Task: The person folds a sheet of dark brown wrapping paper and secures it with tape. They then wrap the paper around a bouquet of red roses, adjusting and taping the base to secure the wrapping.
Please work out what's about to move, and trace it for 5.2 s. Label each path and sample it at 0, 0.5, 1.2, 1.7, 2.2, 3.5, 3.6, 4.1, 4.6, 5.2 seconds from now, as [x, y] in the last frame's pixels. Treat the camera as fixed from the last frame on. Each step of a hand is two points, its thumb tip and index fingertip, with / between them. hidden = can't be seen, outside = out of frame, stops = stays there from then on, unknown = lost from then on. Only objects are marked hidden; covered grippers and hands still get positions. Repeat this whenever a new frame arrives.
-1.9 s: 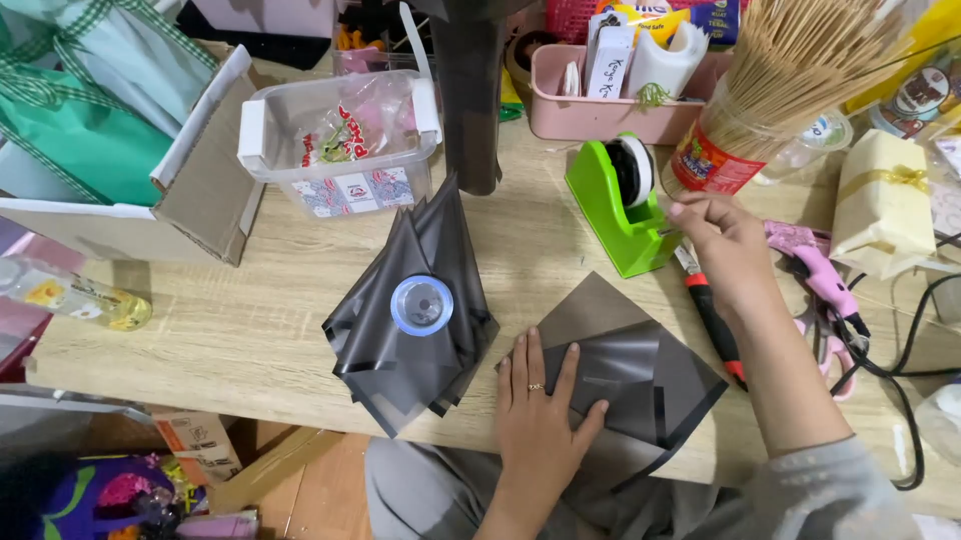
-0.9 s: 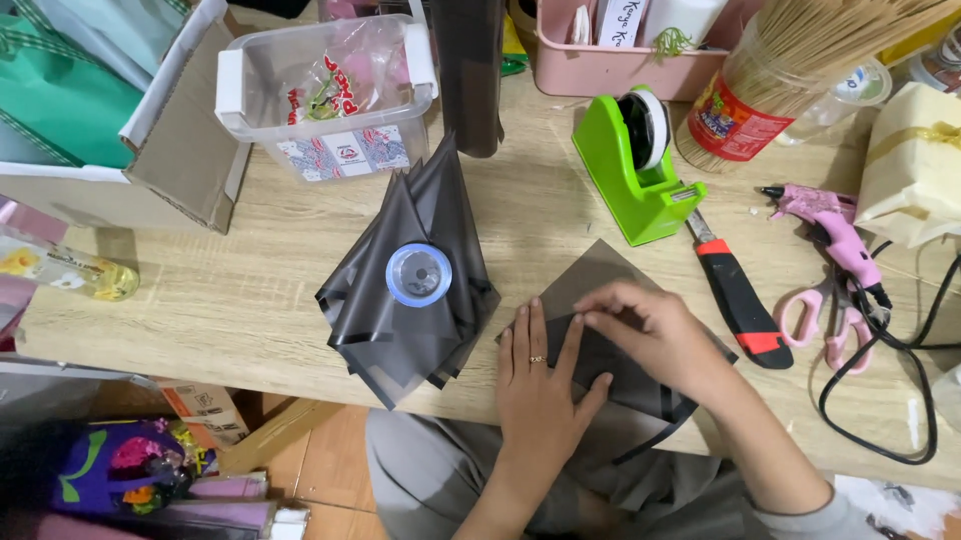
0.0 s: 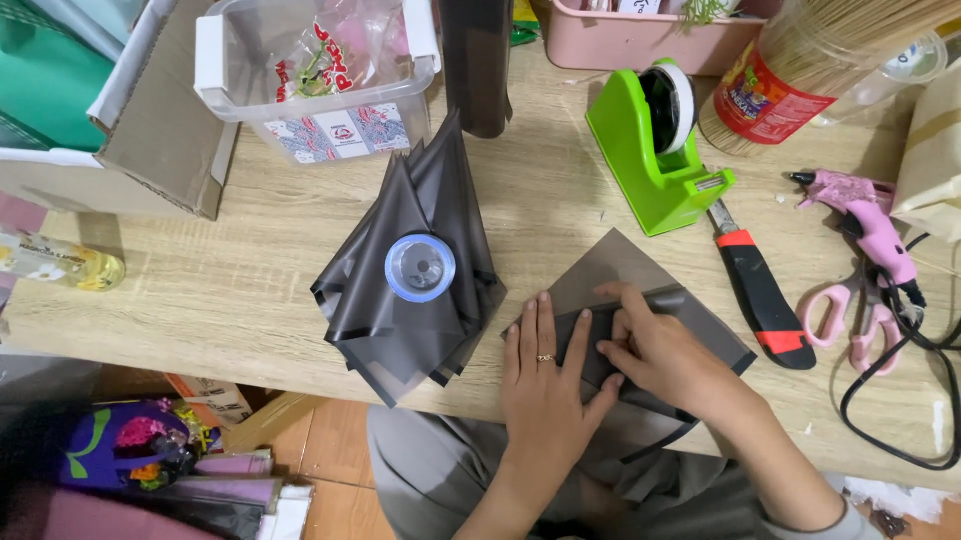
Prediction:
folded dark brown wrapping paper: [634, 375] [632, 357] [487, 388] [318, 360] [373, 308] [388, 266] [387, 264] [411, 249] [405, 255] [402, 276]
blue tape roll: [420, 267] [420, 267] [420, 267] [422, 254] [417, 265] [410, 302] [402, 319] [423, 287] [421, 313] [412, 211]
left hand: [617, 370]/[587, 314] [623, 376]/[588, 319] [476, 424]/[467, 396] [303, 401]/[308, 378] [345, 303]/[335, 271] [350, 319]/[339, 284] [361, 325]/[354, 290] [406, 331]/[388, 288] [388, 341]/[378, 296] [400, 345]/[401, 307]
right hand: [608, 346]/[594, 294] [636, 357]/[649, 288] [511, 381]/[503, 363] [426, 297]/[422, 284] [424, 307]/[419, 290] [449, 315]/[406, 298] [446, 319]/[412, 310] [445, 316]/[437, 285] [420, 341]/[395, 291] [422, 244]/[396, 194]

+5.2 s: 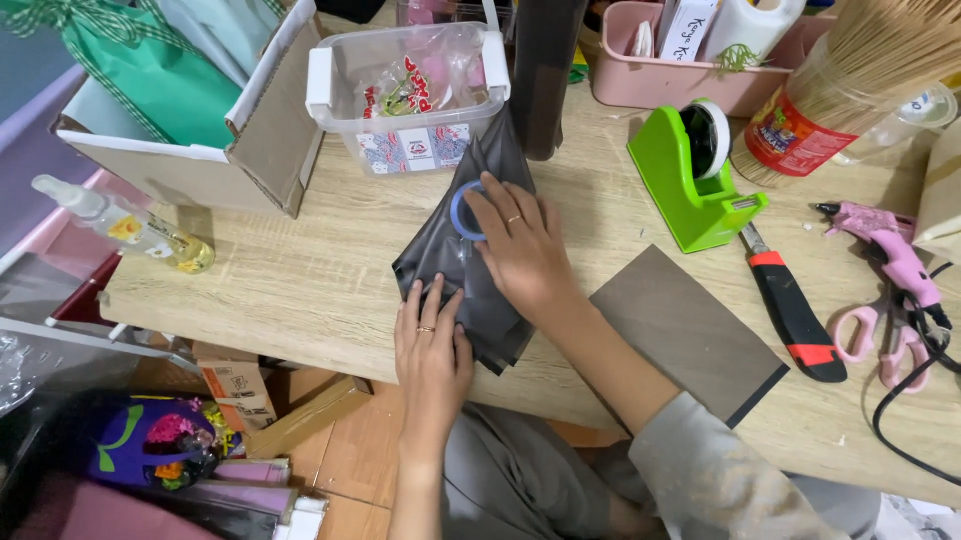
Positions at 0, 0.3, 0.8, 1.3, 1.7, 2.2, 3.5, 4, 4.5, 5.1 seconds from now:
dark brown wrapping paper sheet: [683, 337] [683, 337] [683, 337] [665, 342] [673, 345] [665, 331] [668, 332] [682, 332] [680, 332] [673, 333]
left hand: [458, 331]/[462, 296] [453, 330]/[447, 290] [450, 351]/[439, 309] [597, 406]/[621, 394] [604, 392]/[630, 381] [650, 411]/[641, 350] [637, 360]/[608, 311] [681, 392]/[610, 308] [693, 400]/[607, 308] [693, 400]/[608, 309]
right hand: [484, 242]/[471, 194] [482, 244]/[471, 199] [509, 259]/[509, 200] [704, 465]/[690, 433] [697, 464]/[675, 436] [693, 383]/[699, 378] [700, 384]/[728, 345] [763, 230]/[786, 188] [734, 185]/[742, 202] [733, 239]/[744, 247]

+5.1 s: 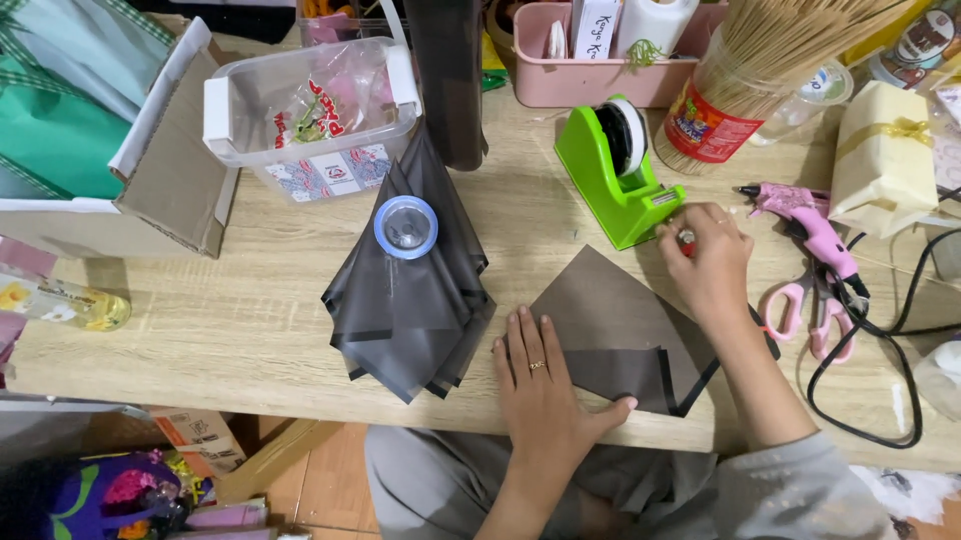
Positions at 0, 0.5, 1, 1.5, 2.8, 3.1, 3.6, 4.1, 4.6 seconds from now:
dark brown wrapping paper sheet: [613, 333] [600, 336] [596, 336] [600, 331] [611, 350] [614, 356] [609, 357] [613, 364] [618, 365]
left hand: [636, 399]/[543, 317] [634, 399]/[541, 319] [632, 399]/[539, 317] [592, 359]/[542, 315] [593, 365]/[545, 320] stops
right hand: [662, 232]/[673, 239] [596, 341]/[582, 342] [596, 350]/[568, 306] [591, 353]/[611, 276] [582, 322]/[577, 243] [588, 313]/[570, 282] [622, 350]/[604, 341] [640, 369]/[617, 356] [644, 371]/[621, 358]

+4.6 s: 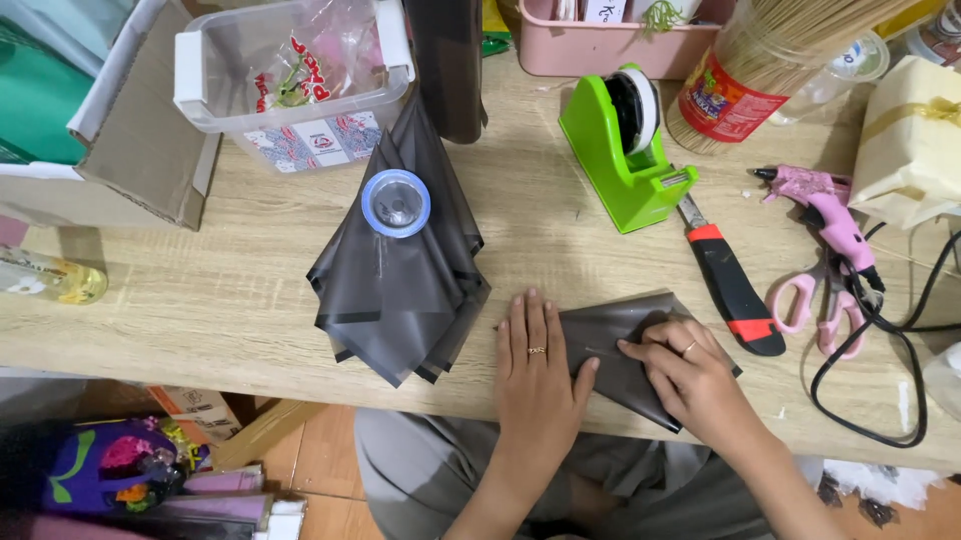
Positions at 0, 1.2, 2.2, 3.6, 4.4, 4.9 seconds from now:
left hand: [597, 356]/[551, 301] [585, 331]/[560, 283] [585, 329]/[556, 280] [588, 335]/[556, 288] [583, 334]/[548, 289] [485, 383]/[430, 285]
right hand: [645, 360]/[622, 346] [669, 159]/[670, 176] [675, 248]/[676, 252] [606, 354]/[636, 287] [615, 441]/[616, 371] [681, 376]/[670, 342]

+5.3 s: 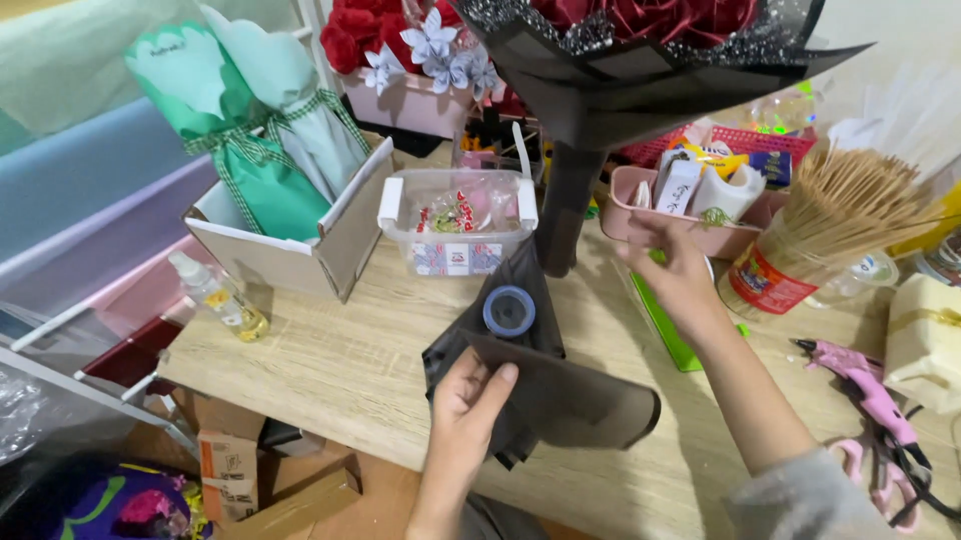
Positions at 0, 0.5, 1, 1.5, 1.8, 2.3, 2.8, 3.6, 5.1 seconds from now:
dark brown wrapping paper sheet: [571, 402] [575, 427] [690, 390] [677, 405] [666, 437] [675, 511] [665, 532] outside outside
red rose bouquet in dark wrapping: [616, 75] [672, 82] [793, 204] [676, 172] [658, 192] [637, 245] [627, 268] [627, 335] [585, 360]
left hand: [511, 368]/[517, 350] [555, 379]/[559, 382] [700, 357]/[687, 341] [664, 333]/[628, 305] [669, 376]/[617, 289] [676, 424]/[610, 328] [653, 406]/[602, 339] [637, 472]/[604, 442] [593, 487]/[562, 433]
right hand: [621, 248]/[634, 217] [615, 211]/[635, 175] [680, 309]/[677, 282] [661, 309]/[651, 278] [669, 350]/[644, 312] [664, 411]/[648, 343] [664, 428]/[642, 369] [642, 490]/[621, 440] [719, 307]/[733, 285]

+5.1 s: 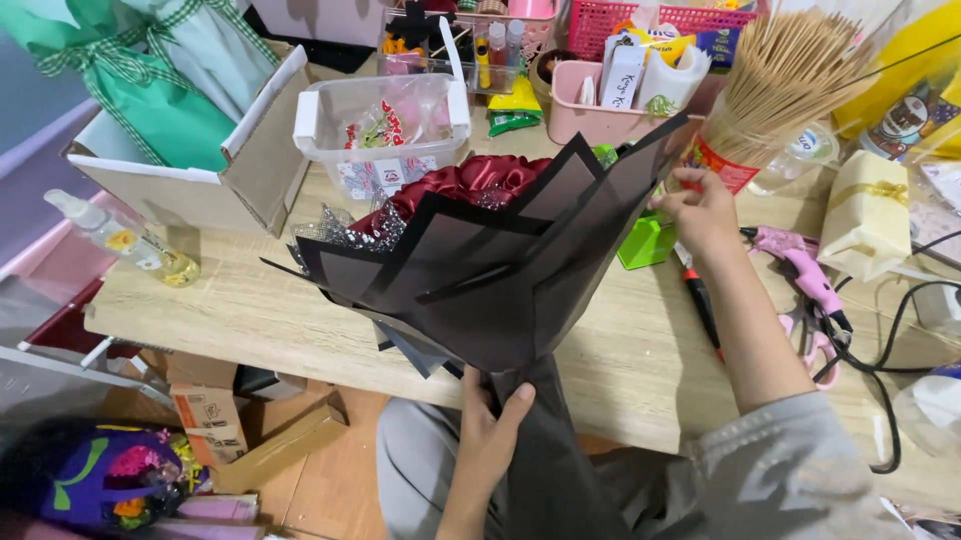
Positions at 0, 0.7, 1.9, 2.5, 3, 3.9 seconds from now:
dark brown wrapping paper sheet: [548, 465] [570, 466] [583, 474] [589, 475] [590, 475] [597, 473]
red rose bouquet in dark wrapping: [503, 255] [524, 258] [559, 252] [548, 258] [542, 259] [597, 265]
left hand: [527, 381]/[502, 337] [551, 381]/[519, 335] [572, 378]/[550, 344] [571, 385]/[539, 341] [570, 386]/[539, 336] [590, 394]/[571, 347]
right hand: [661, 200]/[675, 176] [681, 247]/[686, 250] [574, 369]/[578, 370] [573, 378]/[626, 365] [612, 359]/[609, 374] [634, 364]/[642, 370]

